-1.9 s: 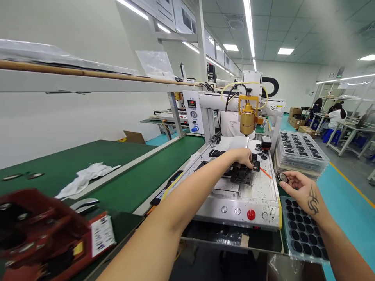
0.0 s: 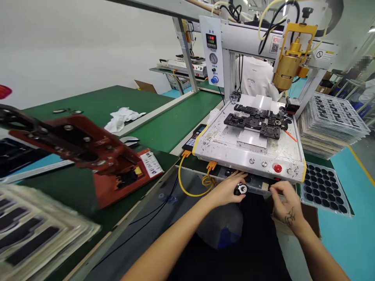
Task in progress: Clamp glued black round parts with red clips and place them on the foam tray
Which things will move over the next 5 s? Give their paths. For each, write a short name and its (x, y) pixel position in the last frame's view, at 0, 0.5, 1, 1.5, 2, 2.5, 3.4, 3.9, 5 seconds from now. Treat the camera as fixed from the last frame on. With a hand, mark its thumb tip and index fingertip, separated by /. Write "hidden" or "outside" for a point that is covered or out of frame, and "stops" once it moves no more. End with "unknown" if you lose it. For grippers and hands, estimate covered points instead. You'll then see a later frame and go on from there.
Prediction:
black round watch-style housing: (241, 189) (241, 195) (238, 194) (242, 185) (232, 195) (218, 204) (218, 208) (219, 210) (216, 210)
black round cover disc: hidden hidden hidden hidden (249, 190) (238, 197) (223, 206) (221, 209) (217, 210)
left hand: (243, 197)/(247, 187) (242, 202)/(246, 192) (238, 204)/(244, 195) (244, 190)/(247, 183) (238, 204)/(233, 189) (213, 203)/(221, 194) (212, 209)/(221, 196) (214, 210)/(222, 196) (217, 218)/(217, 193)
right hand: (274, 187)/(272, 187) (248, 186)/(244, 181) (248, 202)/(243, 200) (259, 191)/(254, 190) (248, 189)/(246, 185) (237, 194)/(241, 196) (227, 203)/(233, 208) (226, 205)/(232, 210) (222, 211)/(217, 207)

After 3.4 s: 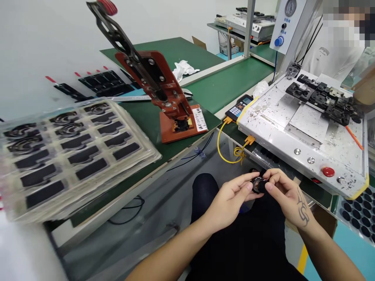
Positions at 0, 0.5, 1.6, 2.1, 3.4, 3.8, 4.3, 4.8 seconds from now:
black round watch-style housing: (258, 185) (259, 187) (254, 185) (251, 183) (101, 269) hidden hidden hidden
black round cover disc: (260, 184) (259, 187) (254, 185) (251, 183) (101, 268) hidden hidden hidden
left hand: (255, 184)/(261, 174) (257, 186)/(262, 174) (253, 192)/(256, 169) (252, 188)/(250, 185) (99, 276)/(97, 236) unknown
right hand: (266, 183)/(269, 190) (264, 185)/(268, 192) (258, 189)/(255, 183) (254, 182)/(252, 179) (97, 244)/(111, 232) unknown

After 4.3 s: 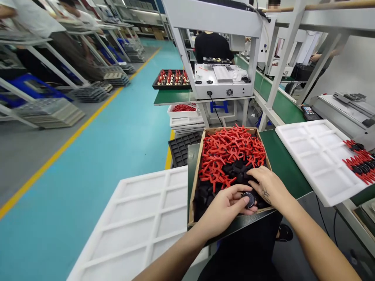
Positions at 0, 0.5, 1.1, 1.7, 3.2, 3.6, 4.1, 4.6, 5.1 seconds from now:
black round watch-style housing: (248, 199) (246, 194) (246, 194) (246, 194) (241, 195) (242, 196) (243, 191) (244, 193) (246, 194)
black square pad: (248, 173) (258, 172) (248, 195) (248, 196) (241, 196) (242, 198) (242, 193) (244, 196) (246, 196)
red spring clip: hidden hidden hidden hidden (257, 182) (253, 186) (260, 184) (257, 194) (256, 197)
left hand: (255, 197)/(253, 191) (249, 191)/(251, 185) (246, 191)/(251, 184) (246, 192)/(253, 184) (244, 198)/(248, 186) (244, 202)/(249, 189) (246, 195)/(250, 183) (246, 196)/(251, 185) (249, 199)/(252, 187)
right hand: (252, 180)/(246, 179) (258, 173)/(255, 167) (253, 200)/(247, 192) (252, 201)/(246, 191) (258, 183)/(260, 190) (260, 178)/(251, 192) (266, 182)/(260, 184) (263, 192)/(259, 191) (260, 195)/(257, 192)

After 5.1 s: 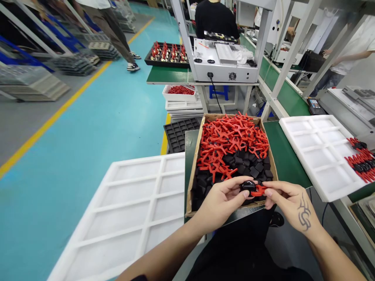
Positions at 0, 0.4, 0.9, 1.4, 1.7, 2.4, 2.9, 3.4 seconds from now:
black round watch-style housing: (248, 187) (250, 188) (262, 193) (285, 192) (290, 190) (293, 197) (291, 198) (295, 199)
black square pad: (249, 190) (250, 190) (259, 192) (277, 189) (282, 188) (280, 194) stops
red spring clip: (259, 191) (260, 192) (270, 192) (287, 192) (294, 190) (289, 195) (288, 197) (290, 201)
red spring clip: hidden hidden hidden (248, 132) (257, 168) (269, 190) (270, 193) (271, 194)
left hand: (252, 193)/(255, 180) (253, 193)/(255, 180) (246, 176)/(252, 168) (246, 138)/(247, 145) (256, 165)/(246, 167) (268, 187)/(261, 180) (270, 191)/(260, 184) (271, 193)/(262, 185)
right hand: (265, 190)/(260, 186) (267, 190)/(261, 186) (274, 190)/(271, 187) (296, 189)/(289, 186) (304, 189)/(294, 185) (297, 196)/(290, 190) (295, 198)/(290, 192) (294, 205)/(289, 196)

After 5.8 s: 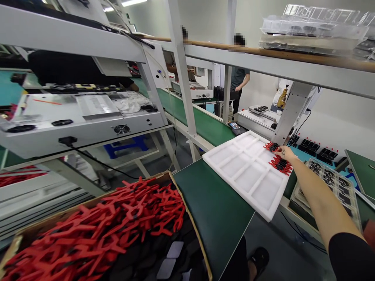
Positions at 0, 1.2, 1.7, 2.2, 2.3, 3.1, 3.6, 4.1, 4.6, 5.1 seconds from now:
black round watch-style housing: (278, 150) (297, 155) (297, 155) (297, 155) (297, 155) hidden hidden hidden hidden hidden
black round watch-style housing: hidden hidden (326, 173) outside outside hidden hidden hidden hidden hidden
right hand: (275, 152)/(276, 150) outside unknown

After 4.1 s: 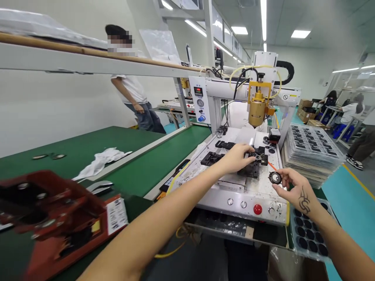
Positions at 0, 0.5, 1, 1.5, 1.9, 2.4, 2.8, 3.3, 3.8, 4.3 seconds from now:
black round watch-style housing: (258, 156) (261, 158) (252, 143) (224, 167) (210, 194) (207, 242) (219, 241) (216, 249) (211, 253) (221, 235)
black round watch-style housing: (275, 178) (296, 172) (262, 157) (253, 157) (251, 160) (233, 163) stops
left hand: (255, 159)/(255, 155) (263, 158)/(258, 156) (253, 150)/(253, 143) (224, 176)/(227, 165) (207, 206)/(212, 190) (205, 252)/(209, 238) (220, 252)/(224, 237) (215, 262)/(221, 245) (210, 265)/(216, 251) (223, 244)/(224, 231)
right hand: (274, 185)/(275, 176) (289, 177)/(291, 169) (260, 161)/(262, 156) (257, 159)/(256, 158) (258, 157)/(259, 155) (280, 215)/(287, 212) (249, 241)/(246, 241) (223, 236)/(219, 229) (225, 259)/(219, 261) (248, 239)/(247, 238)

